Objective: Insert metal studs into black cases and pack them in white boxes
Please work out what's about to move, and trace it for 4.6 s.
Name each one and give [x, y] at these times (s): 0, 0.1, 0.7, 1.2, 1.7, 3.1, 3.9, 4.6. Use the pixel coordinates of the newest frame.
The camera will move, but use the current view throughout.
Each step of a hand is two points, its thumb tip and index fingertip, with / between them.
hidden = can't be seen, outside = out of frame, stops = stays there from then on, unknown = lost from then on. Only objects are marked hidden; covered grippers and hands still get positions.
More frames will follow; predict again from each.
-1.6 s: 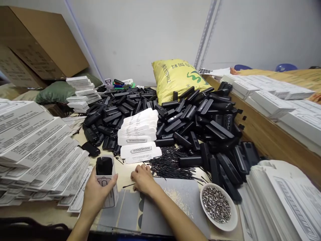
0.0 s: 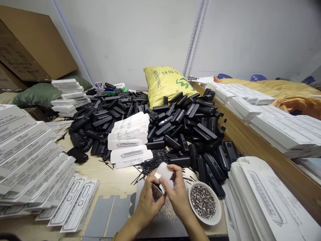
white printed box: [161, 179] [162, 182] [154, 178] [154, 178] [98, 190] [98, 195] stops
black plastic case: [180, 161] [180, 161] [180, 161] [180, 161] [180, 161] [159, 181] [159, 181] [166, 166]
left hand: [161, 193]/[159, 185] [164, 193]/[161, 182] [156, 179]/[152, 167] [161, 184]/[153, 168] [112, 178]/[111, 169] [150, 174]/[151, 171] [149, 176]/[149, 171] [152, 161]/[152, 153]
right hand: [164, 178]/[169, 167] [165, 175]/[166, 165] [155, 182]/[153, 173] [150, 193]/[148, 178] [200, 195]/[198, 197] [177, 189]/[174, 192] [176, 192]/[171, 194] [165, 165]/[163, 168]

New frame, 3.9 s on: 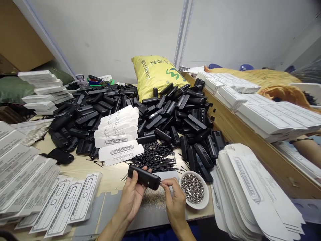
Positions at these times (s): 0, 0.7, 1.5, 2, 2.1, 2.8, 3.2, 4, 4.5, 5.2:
white printed box: [120, 152] [120, 152] [122, 151] [132, 178] [134, 182] [146, 204] [147, 199] [134, 178] [130, 172] [138, 176]
black plastic case: [144, 177] [150, 162] [150, 158] [150, 158] [150, 158] [150, 158] [150, 158] [152, 170] [135, 169] hidden
left hand: [138, 171]/[139, 167] [143, 156]/[142, 148] [126, 156]/[126, 146] [144, 158]/[152, 163] [144, 161]/[152, 160] [157, 187]/[141, 166] [148, 185]/[144, 166] [137, 189]/[146, 164] [144, 181]/[140, 161] [152, 185]/[151, 168]
right hand: [165, 184]/[161, 187] [155, 159]/[153, 162] [139, 154]/[140, 152] [152, 148]/[157, 149] [154, 149]/[157, 149] [153, 168]/[155, 173] [162, 174]/[159, 175] [164, 174]/[162, 168] [162, 156]/[161, 159] [154, 163]/[154, 161]

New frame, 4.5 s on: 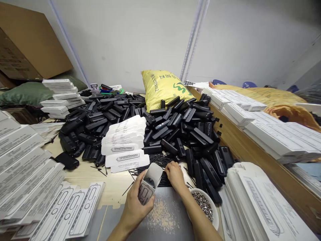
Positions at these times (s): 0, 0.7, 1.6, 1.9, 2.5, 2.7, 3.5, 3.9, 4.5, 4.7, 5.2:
white printed box: [149, 185] [159, 191] [107, 209] [104, 202] [103, 210] stops
black plastic case: [169, 147] [169, 147] [169, 147] [169, 147] [169, 147] [172, 149] [150, 182] [151, 183] [160, 195] [164, 187] [164, 172]
left hand: [151, 196]/[147, 172] [159, 200]/[158, 181] [122, 192]/[115, 184] [121, 192]/[122, 186] [161, 152]/[165, 150] [166, 145]/[171, 144] [141, 175]/[144, 170] [143, 176]/[145, 171] [158, 199]/[157, 187] [166, 182]/[163, 172] [126, 169]/[128, 157]
right hand: [168, 169]/[167, 172] [163, 177]/[163, 173] [179, 196]/[176, 185] [199, 196]/[196, 196] [193, 199]/[192, 204] [196, 197]/[195, 202] [169, 191]/[166, 190] [169, 192]/[165, 192] [184, 191]/[181, 190] [181, 177]/[178, 179] [140, 166]/[142, 159]

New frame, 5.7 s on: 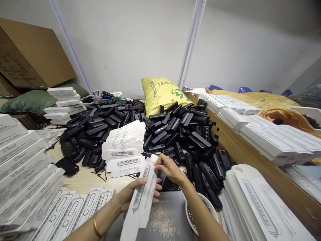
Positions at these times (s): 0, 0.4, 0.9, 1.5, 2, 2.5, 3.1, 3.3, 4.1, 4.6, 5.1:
white printed box: [140, 197] [156, 201] [157, 215] [166, 215] [143, 183] [144, 181] [147, 184] [152, 185] [161, 191] [159, 193] [64, 208]
black plastic case: [162, 177] [162, 177] [162, 177] [162, 177] [166, 168] [162, 169] [147, 183] [152, 185] hidden hidden hidden
left hand: [148, 178]/[160, 181] [158, 187]/[152, 170] [160, 192]/[146, 177] [165, 223]/[163, 195] [145, 191]/[139, 177] [145, 188]/[144, 171] [152, 192]/[144, 172] [160, 193]/[146, 171] [165, 199]/[161, 177] [165, 200]/[159, 181] [82, 195]/[72, 183]
right hand: [156, 165]/[160, 166] [165, 179]/[164, 172] [163, 180]/[161, 184] [173, 189]/[168, 195] [168, 173]/[164, 163] [171, 173]/[171, 164] [167, 170]/[164, 176] [168, 176]/[169, 178] [164, 179]/[160, 180] [160, 203]/[157, 190] [198, 205]/[195, 203]

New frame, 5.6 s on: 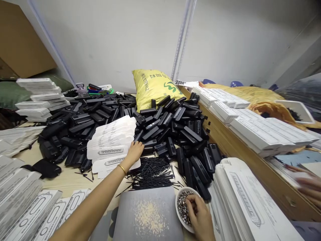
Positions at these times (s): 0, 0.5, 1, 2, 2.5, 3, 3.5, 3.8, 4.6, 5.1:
white printed box: [111, 164] [111, 164] [111, 164] [111, 164] [114, 171] [136, 214] [148, 217] [147, 218] [145, 231] [130, 206]
black plastic case: [144, 151] [149, 171] [139, 190] [149, 188] [149, 177] [149, 177] [149, 177] [149, 177] [149, 177] [149, 181]
left hand: [141, 148]/[145, 149] [146, 173]/[147, 162] [134, 183]/[138, 178] [141, 173]/[143, 166] [120, 163]/[117, 156] [140, 207]/[155, 205] [155, 209]/[152, 181] [155, 200]/[142, 179] [154, 215]/[140, 185] [145, 216]/[138, 191]
right hand: [187, 201]/[186, 203] [170, 188]/[169, 188] [160, 199]/[157, 201] [152, 169]/[149, 173] [137, 164]/[137, 163] [157, 181]/[162, 180] [166, 186]/[162, 180] [167, 188]/[166, 180] [156, 198]/[151, 203] [157, 189]/[149, 183]

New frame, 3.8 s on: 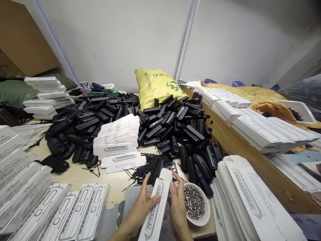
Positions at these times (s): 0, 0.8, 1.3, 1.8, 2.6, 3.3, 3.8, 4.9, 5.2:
white printed box: [157, 207] [155, 219] [141, 197] [145, 196] [154, 181] [147, 186] [135, 188] [68, 203] [68, 203]
black plastic case: [157, 171] [157, 171] [157, 174] [155, 176] [153, 181] hidden hidden hidden hidden
black plastic case: [174, 146] [174, 146] [174, 146] [174, 146] [174, 146] [174, 146] [174, 146] [174, 144] [153, 170]
left hand: [161, 193]/[148, 175] [160, 207]/[146, 180] [153, 208]/[144, 185] [147, 204]/[149, 176] [156, 190]/[150, 166] [154, 188]/[144, 169] [141, 192]/[131, 171] [178, 150]/[172, 141] [155, 168]/[155, 164]
right hand: [173, 182]/[171, 175] [162, 191]/[157, 196] [162, 184]/[155, 178] [165, 175]/[165, 160] [177, 160]/[180, 152] [150, 184]/[145, 184] [164, 191]/[161, 175] [191, 187]/[189, 189] [174, 181]/[172, 183]

